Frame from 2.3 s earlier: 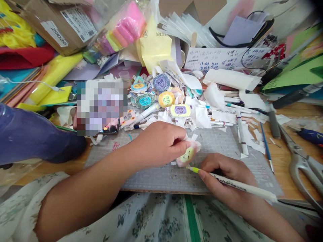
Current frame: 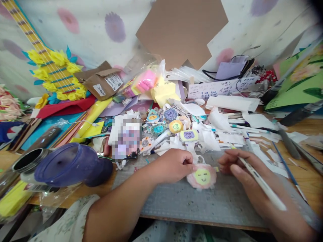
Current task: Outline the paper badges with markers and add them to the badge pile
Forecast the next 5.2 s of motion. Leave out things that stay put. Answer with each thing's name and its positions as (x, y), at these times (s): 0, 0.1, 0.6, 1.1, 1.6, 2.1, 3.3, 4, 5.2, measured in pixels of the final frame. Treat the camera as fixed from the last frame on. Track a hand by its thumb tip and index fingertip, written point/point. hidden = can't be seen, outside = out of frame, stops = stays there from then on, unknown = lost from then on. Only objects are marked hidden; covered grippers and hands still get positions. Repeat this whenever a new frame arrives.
white marker with yellow tip: (279, 187) (279, 185) (255, 194) (255, 195) (256, 194) (256, 193) (258, 194) (243, 214) (245, 211)

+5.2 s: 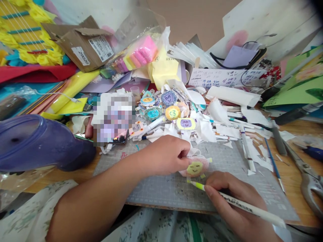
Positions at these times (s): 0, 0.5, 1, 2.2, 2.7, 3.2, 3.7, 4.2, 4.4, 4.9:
pink smiley paper badge: (195, 167) (195, 167) (195, 167) (193, 165) (194, 166) (196, 163) (212, 165) (205, 170) stops
white marker with yellow tip: (236, 202) (238, 203) (234, 203) (236, 196) (226, 193) (281, 207) (261, 182) (294, 213) (254, 219) (244, 219)
left hand: (188, 161)/(179, 161) (187, 161)/(179, 162) (187, 161)/(179, 161) (191, 158)/(180, 155) (189, 158)/(179, 156) (192, 158)/(181, 155) (209, 171)/(195, 163) (194, 166)/(189, 163) (192, 165)/(189, 164) (191, 167)/(188, 164)
right hand: (208, 186)/(211, 198) (208, 185)/(211, 197) (206, 187)/(210, 198) (213, 183)/(221, 193) (206, 184)/(213, 194) (243, 177)/(243, 176) (225, 161)/(236, 155) (249, 180)/(245, 177) (221, 193)/(224, 203) (210, 191)/(214, 203)

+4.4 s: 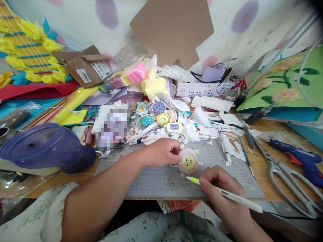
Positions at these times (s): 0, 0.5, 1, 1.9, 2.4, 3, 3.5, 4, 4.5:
white marker with yellow tip: (225, 194) (215, 193) (213, 193) (215, 191) (215, 190) (217, 189) (213, 191) (246, 185) (236, 161)
left hand: (180, 160)/(177, 159) (179, 162)/(176, 160) (179, 162)/(175, 160) (179, 161)/(176, 159) (180, 162)/(176, 160) (179, 162)/(176, 160) (178, 162)/(177, 160) (181, 164)/(175, 163) (180, 151)/(184, 151)
right hand: (201, 178)/(205, 187) (194, 179)/(198, 188) (194, 179)/(197, 188) (197, 178)/(200, 189) (198, 177)/(200, 188) (198, 177)/(201, 188) (195, 178)/(198, 188) (228, 172)/(229, 182) (223, 161)/(216, 153)

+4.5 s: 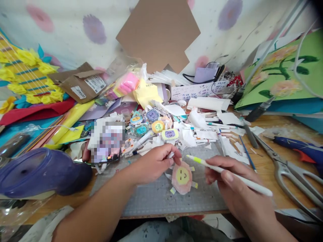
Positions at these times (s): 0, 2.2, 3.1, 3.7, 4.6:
white marker with yellow tip: (230, 175) (198, 175) (242, 145) stops
left hand: (175, 162)/(180, 161) (179, 156)/(175, 170) (168, 171)/(169, 170) (172, 167)/(177, 163) (181, 166)/(178, 160)
right hand: (219, 172)/(212, 163) (192, 178)/(188, 174) (206, 173)/(204, 155) (186, 185)/(184, 162) (189, 173)/(188, 155)

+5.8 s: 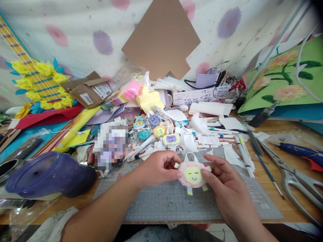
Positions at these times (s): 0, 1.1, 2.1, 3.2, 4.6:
pink smiley paper badge: (193, 175) (189, 178) (193, 179) (191, 177) (143, 136)
left hand: (185, 176)/(181, 168) (181, 167)/(177, 169) (164, 142)/(162, 148) outside (142, 202)/(139, 207)
right hand: (204, 168)/(205, 157) (200, 174)/(202, 160) (205, 172)/(207, 159) (203, 173)/(204, 157) (163, 134)/(162, 136)

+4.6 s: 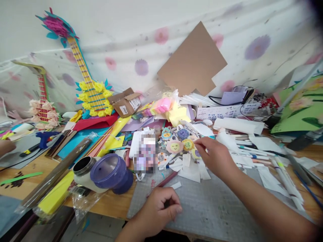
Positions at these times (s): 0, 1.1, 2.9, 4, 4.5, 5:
pink smiley paper badge: (175, 146) (175, 146) (174, 144) (226, 200) (226, 204) (224, 203)
orange marker: (258, 161) (258, 161) (258, 161) (256, 158) (239, 158) (217, 159)
left hand: (185, 208)/(177, 214) (184, 207)/(179, 212) (173, 146)/(173, 137) (224, 195)/(223, 185) (221, 192)/(221, 184) (224, 175)/(228, 172)
right hand: (196, 147)/(194, 149) (236, 200)/(229, 198) (233, 212)/(229, 209) (271, 159)/(263, 160) unknown

